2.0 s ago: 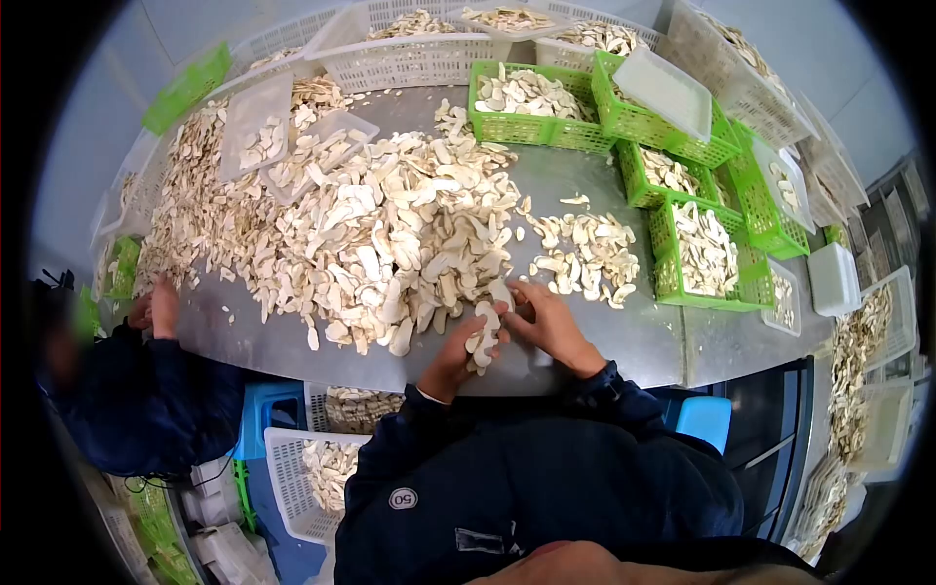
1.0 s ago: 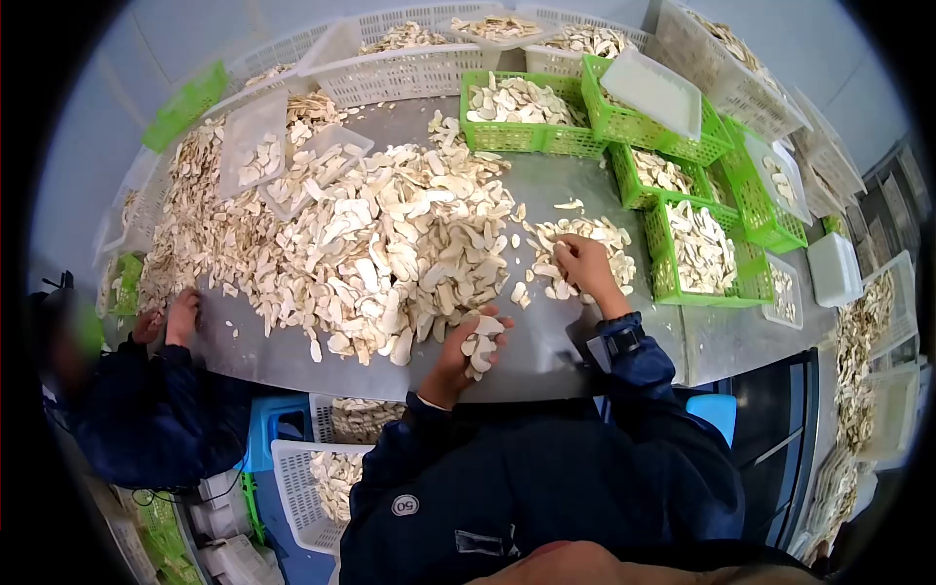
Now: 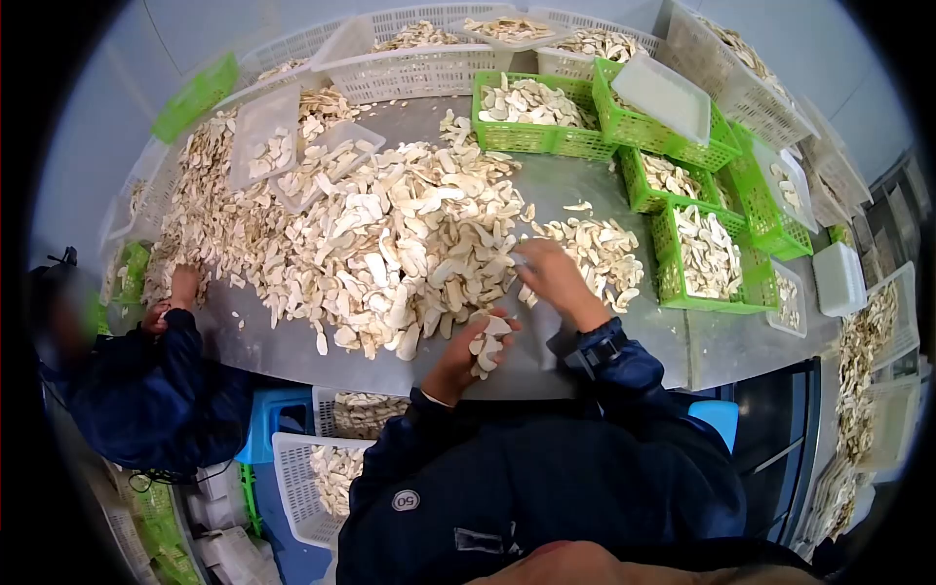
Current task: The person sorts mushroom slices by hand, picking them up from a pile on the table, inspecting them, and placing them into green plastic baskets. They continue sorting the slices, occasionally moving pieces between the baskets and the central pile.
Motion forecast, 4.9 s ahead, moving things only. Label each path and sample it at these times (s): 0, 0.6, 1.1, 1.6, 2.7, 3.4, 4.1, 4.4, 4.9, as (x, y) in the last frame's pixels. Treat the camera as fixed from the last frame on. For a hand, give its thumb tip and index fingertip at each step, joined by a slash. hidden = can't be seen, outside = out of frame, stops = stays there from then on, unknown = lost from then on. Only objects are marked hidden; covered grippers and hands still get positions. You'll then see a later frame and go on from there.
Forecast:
small yellowish mushroom slice: hidden hidden hidden hidden (579, 267) (595, 330) (639, 331) stops
right hand: (525, 267)/(520, 250) (537, 278)/(535, 285) (551, 270)/(543, 259) (533, 254)/(530, 255) (591, 271)/(590, 282) (608, 329)/(608, 329) (497, 266)/(500, 241) (539, 271)/(539, 271) (523, 262)/(525, 253)

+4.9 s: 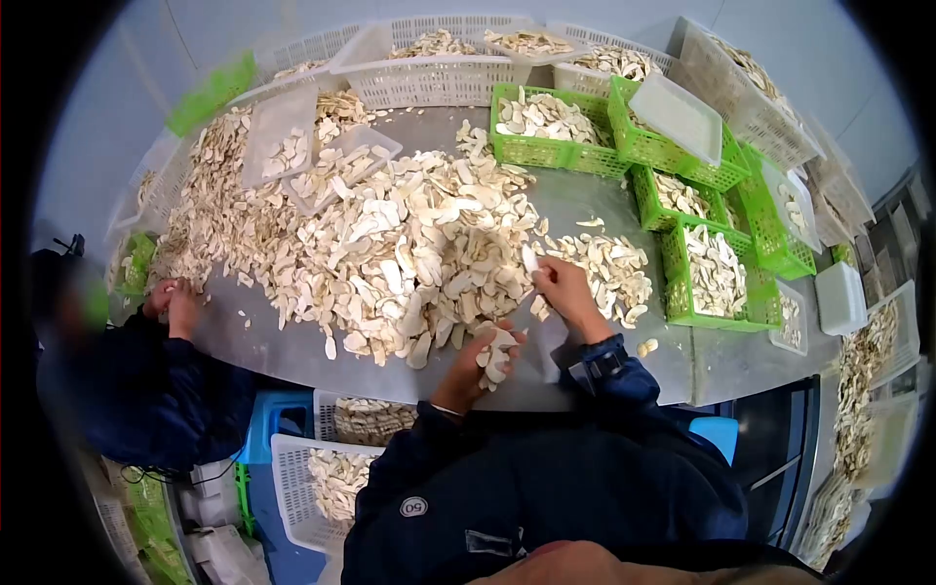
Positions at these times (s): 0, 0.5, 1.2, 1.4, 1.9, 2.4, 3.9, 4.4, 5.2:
oval mushroom slice: hidden (509, 280) (524, 288) (554, 278) (527, 319) hidden hidden hidden hidden
right hand: (537, 275)/(539, 266) (514, 287)/(507, 269) (533, 287)/(528, 294) (550, 271)/(544, 280) (535, 301)/(521, 296) (505, 272)/(501, 255) (512, 264)/(508, 249) (511, 268)/(514, 258) (524, 277)/(530, 272)

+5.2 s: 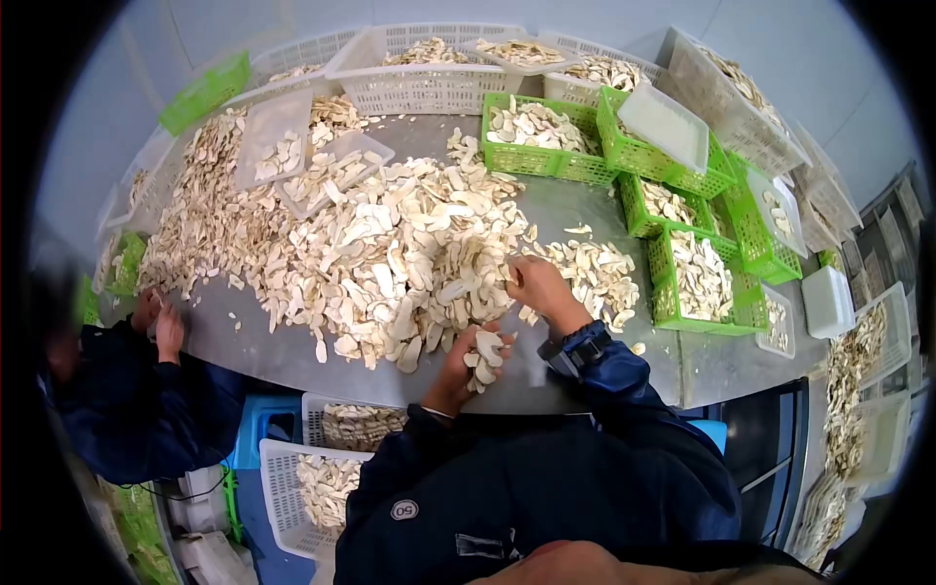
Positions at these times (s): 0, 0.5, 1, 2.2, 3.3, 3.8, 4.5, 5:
long white mushroom slice: hidden (537, 255) (525, 275) hidden hidden hidden hidden hidden
right hand: (514, 282)/(520, 277) (539, 256)/(540, 244) (540, 280)/(537, 275) (558, 257)/(549, 264) (533, 265)/(541, 264) (528, 288)/(526, 282) (527, 315)/(528, 294) (638, 308)/(638, 303)

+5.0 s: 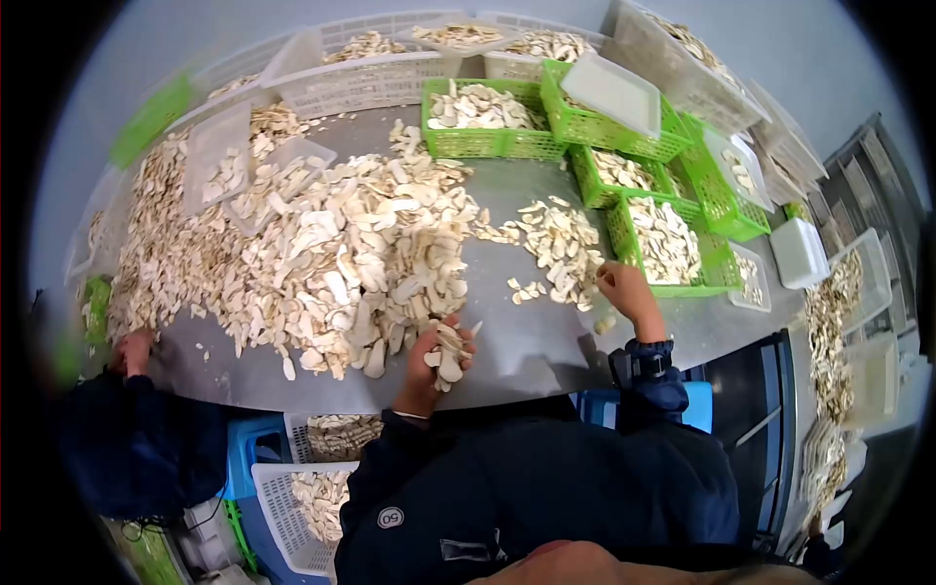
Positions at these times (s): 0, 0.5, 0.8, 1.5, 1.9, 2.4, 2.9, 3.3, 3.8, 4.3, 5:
handful of mushroom slices: (448, 354) (447, 354) (447, 355) (442, 370) (422, 374) (340, 518) hidden hidden hidden hidden hidden
small yellowish mushroom slice: (604, 323) (614, 337) (678, 311) stops
small bunch of mushroom slices: hidden hidden hidden hidden hidden hidden (486, 275) (483, 287) (445, 348) (449, 356) (437, 337)
left hand: (430, 325)/(456, 319) (430, 324)/(455, 317) (431, 327)/(453, 318) (421, 345)/(448, 335) (389, 351)/(417, 338) (312, 524)/(318, 512) (351, 417)/(363, 408) (432, 318)/(462, 298) (435, 325)/(457, 310) (450, 331)/(466, 320) (458, 332)/(465, 336)
right hand: (602, 281)/(601, 276) (625, 342)/(626, 337) (641, 303)/(642, 298) (475, 273)/(471, 265) (452, 279)/(439, 266) (469, 292)/(478, 297) (483, 298)/(492, 305) (499, 293)/(503, 294) (462, 260)/(458, 248) (498, 266)/(501, 271) (470, 328)/(474, 317)

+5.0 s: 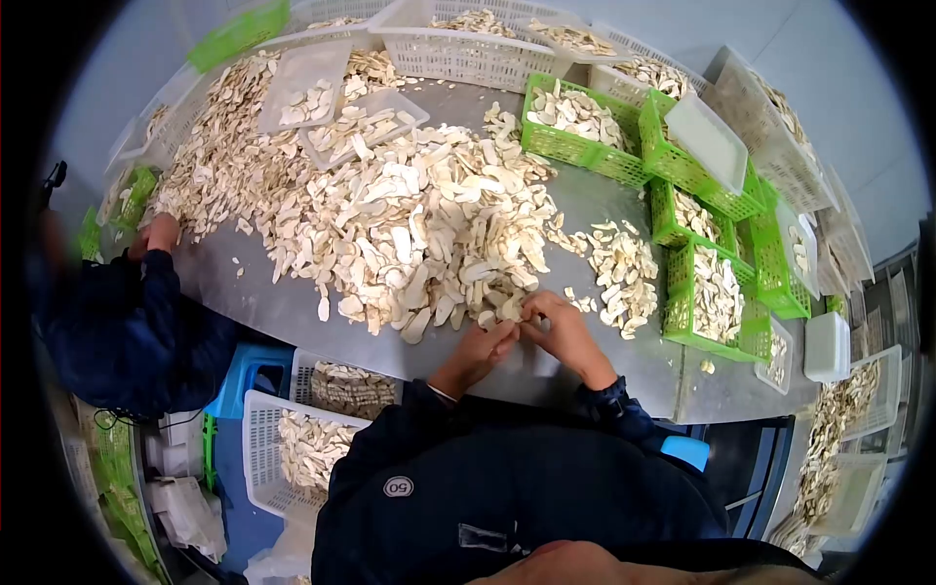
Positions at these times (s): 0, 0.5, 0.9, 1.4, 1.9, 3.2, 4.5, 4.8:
small bunch of mushroom slices: (487, 322) (487, 319) (489, 319) (481, 318) (492, 334) (492, 345) stops
broad mushroom slice: (510, 312) (522, 313) (542, 295) (686, 257) hidden hidden hidden hidden
left hand: (509, 323)/(515, 329) (510, 325)/(517, 318) (509, 323)/(519, 313) (499, 315)/(508, 313) (497, 317)/(513, 320) (505, 321)/(512, 314) stops
right hand: (523, 323)/(531, 313) (536, 325)/(540, 308) (550, 310)/(546, 304) (673, 280)/(676, 267) (541, 272)/(545, 262) (543, 270)/(537, 261) (544, 271)/(550, 268) (552, 272)/(551, 274)

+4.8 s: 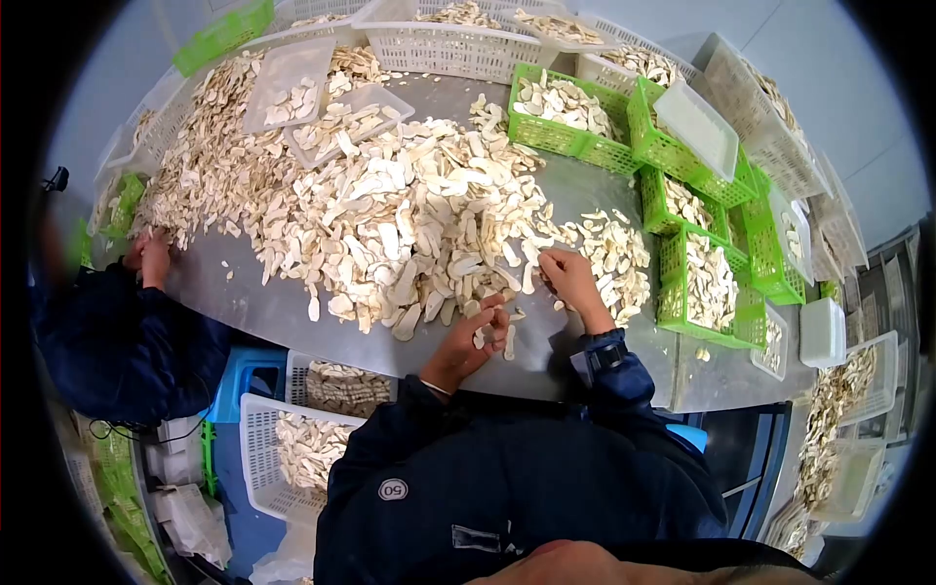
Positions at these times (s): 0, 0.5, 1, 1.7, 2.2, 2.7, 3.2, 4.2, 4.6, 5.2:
small bunch of mushroom slices: (481, 338) (480, 338) (481, 335) (484, 335) (484, 336) (471, 314) (476, 320) (473, 319) (466, 317) (474, 316)
pale mushroom slice: (531, 256) (611, 102) hidden hidden hidden hidden hidden hidden hidden hidden
small pale mushroom slice: hidden hidden hidden hidden hidden (511, 296) (507, 317) (512, 311) (501, 308) hidden
right hand: (543, 263)/(542, 266) (585, 189)/(576, 186) (550, 241)/(546, 238) (555, 230)/(550, 230) (546, 250)/(549, 241) (523, 298)/(536, 303) (513, 321)/(515, 320) (510, 317)/(504, 313) (502, 310)/(493, 310) (526, 221)/(527, 224)

